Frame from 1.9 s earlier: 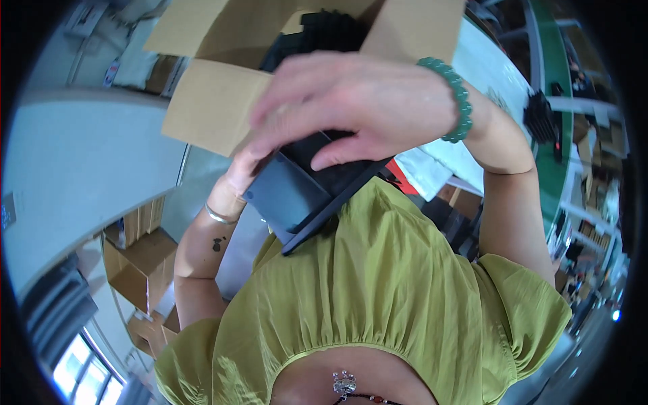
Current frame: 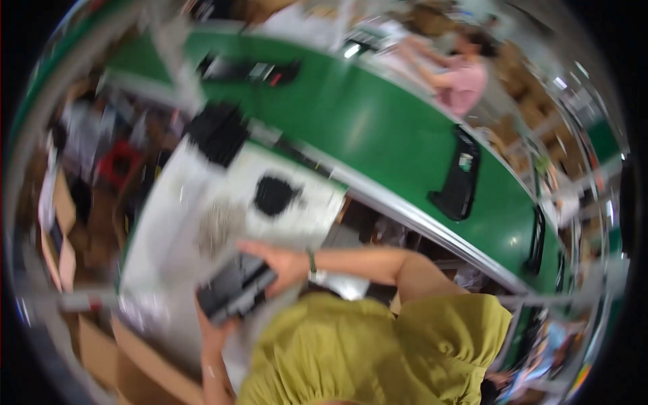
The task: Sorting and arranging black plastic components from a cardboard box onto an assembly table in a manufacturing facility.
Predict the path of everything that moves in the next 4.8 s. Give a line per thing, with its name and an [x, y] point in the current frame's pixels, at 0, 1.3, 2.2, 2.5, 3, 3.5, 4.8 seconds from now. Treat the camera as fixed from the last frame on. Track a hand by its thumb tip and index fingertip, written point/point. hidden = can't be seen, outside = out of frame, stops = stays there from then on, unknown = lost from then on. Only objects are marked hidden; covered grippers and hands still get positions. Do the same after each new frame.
stack of black plastic panels: [237, 288] [174, 174] [180, 174] [173, 175] [185, 166] [185, 163] [167, 192]
large open cardboard box: [132, 370] [132, 370] [132, 370] [132, 370] [132, 370] [132, 370] [195, 403]
left hand: [240, 314]/[225, 289] [156, 186]/[162, 186] [168, 175]/[176, 182] [173, 171]/[152, 178] [185, 170]/[170, 151] [189, 171]/[171, 154] outside
right hand: [272, 298]/[241, 244] [166, 154]/[182, 157] [193, 172]/[162, 162] [193, 171]/[163, 159] [198, 188]/[203, 186] [193, 192]/[201, 184] [206, 368]/[191, 370]

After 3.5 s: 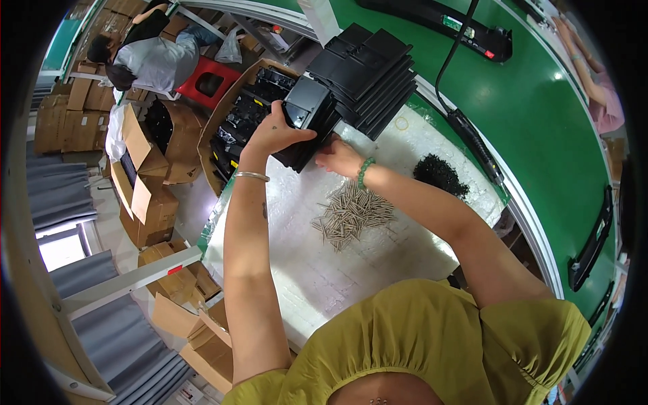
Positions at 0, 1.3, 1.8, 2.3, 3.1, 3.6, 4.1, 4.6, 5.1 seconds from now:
stack of black plastic panels: [305, 122] [283, 179] stops
large open cardboard box: [202, 344] [272, 367] [271, 379] [267, 372] [255, 383] stops
black plastic panel bundle: hidden hidden hidden hidden [262, 393] [277, 402] outside outside outside
left hand: [314, 138]/[281, 105] [313, 379]/[307, 381] [314, 395]/[301, 390] [322, 393]/[317, 392] [263, 404]/[257, 387] outside/[275, 396] outside/[265, 398] outside outside
right hand: [315, 160]/[323, 143] [305, 368]/[289, 368] [305, 381]/[282, 385] [274, 349]/[274, 345] [262, 391]/[266, 384] [276, 402]/[272, 393] [251, 395]/[248, 389] [259, 400]/[265, 402] outside

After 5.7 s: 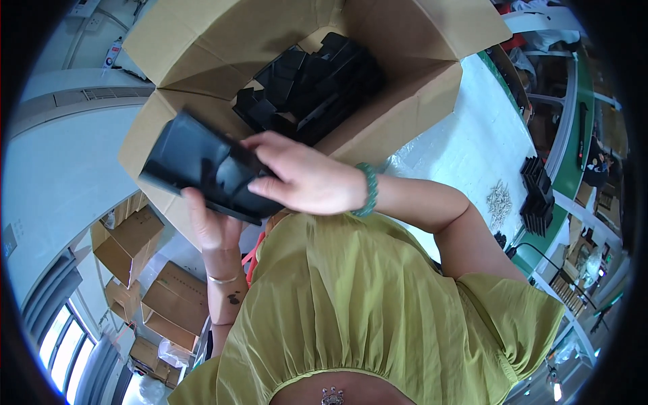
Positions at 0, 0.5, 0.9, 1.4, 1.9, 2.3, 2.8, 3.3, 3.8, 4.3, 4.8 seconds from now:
black plastic panel bundle: [213, 170] [195, 241] [212, 261] [224, 238] [241, 186] [246, 142] [250, 180] [252, 203] [238, 234] [245, 230] [250, 193]
black plastic hinged panel: hidden hidden hidden [323, 124] [294, 74] [281, 105] [258, 175] [262, 194] [261, 193] [252, 187] [254, 183]
left hand: [191, 188]/[212, 146] [173, 230]/[188, 186] [188, 260]/[193, 218] [204, 244]/[208, 201] [231, 184]/[234, 165] [250, 135]/[248, 117] [230, 185]/[259, 141] [241, 205]/[250, 168] [241, 217]/[251, 192] [232, 211]/[238, 187] [244, 200]/[232, 171]
right hand: [253, 182]/[254, 156] [284, 83]/[285, 77] [349, 119]/[329, 115] [335, 114]/[320, 108] [334, 70]/[302, 62] [311, 120]/[296, 91] [274, 209]/[269, 162] [273, 189]/[262, 176] [282, 184]/[268, 176] [273, 206]/[263, 177] [285, 222]/[264, 166]

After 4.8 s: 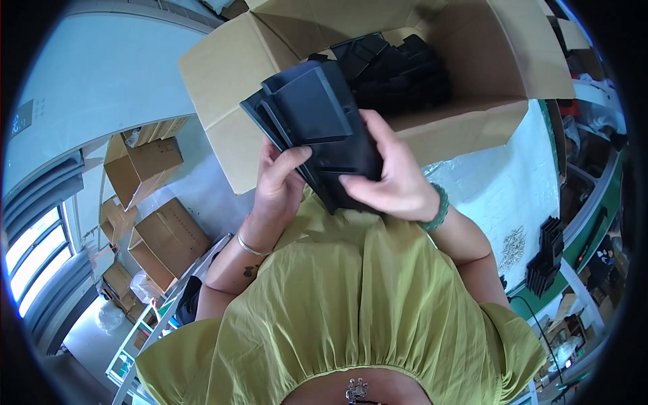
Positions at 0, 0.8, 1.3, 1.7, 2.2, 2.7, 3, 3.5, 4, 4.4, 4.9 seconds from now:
black plastic panel bundle: [316, 142] [315, 149] [277, 173] [290, 175] [253, 188] [232, 235] [233, 232] [253, 188] [272, 185] [283, 191] [281, 178]
black plastic hinged panel: [324, 134] [319, 145] [285, 171] [298, 172] [257, 184] [234, 230] [234, 228] [257, 182] [283, 184] [290, 202] [274, 202]
black plastic hinged panel: hidden hidden hidden hidden hidden hidden hidden [353, 55] [276, 125] [296, 158] [282, 173]
left hand: [305, 146]/[300, 117] [296, 159]/[320, 129] [247, 175]/[285, 117] [264, 146]/[302, 115] [230, 159]/[258, 119] [204, 202]/[218, 175] [208, 199]/[219, 169] [221, 174]/[251, 134] [255, 169]/[275, 141] [259, 205]/[279, 162] [292, 200]/[291, 164]
right hand: [345, 179]/[342, 120] [359, 92]/[353, 78] [318, 137]/[300, 117] [310, 144]/[295, 124] [330, 117]/[319, 105] [340, 118]/[334, 117] [345, 113]/[341, 109] [342, 67]/[350, 32] [306, 136]/[277, 78] [302, 168]/[291, 102] [301, 208]/[292, 134]

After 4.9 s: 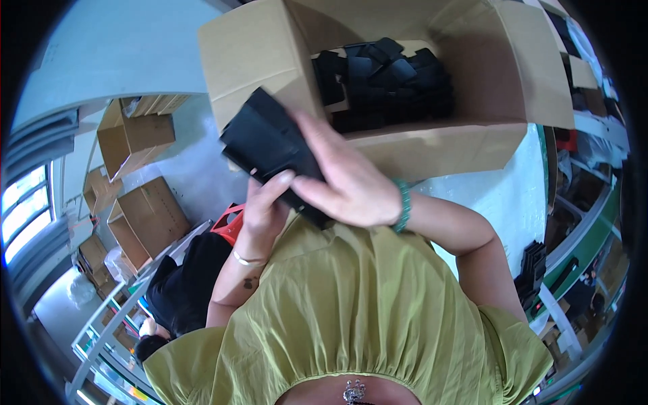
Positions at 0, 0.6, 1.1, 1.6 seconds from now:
black plastic panel bundle: [278, 157] [249, 183] [249, 142] [271, 103]
black plastic hinged panel: [266, 183] [249, 183] hidden hidden
black plastic hinged panel: [280, 152] [261, 171] [255, 137] [274, 100]
black plastic panel: hidden [329, 75] [333, 81] [380, 25]
left hand: [285, 181]/[289, 146] [231, 196]/[247, 175] [237, 154]/[245, 138] [259, 94]/[273, 88]
right hand: [295, 189]/[298, 113] [338, 58]/[335, 58] [339, 86]/[338, 85] [426, 31]/[423, 25]

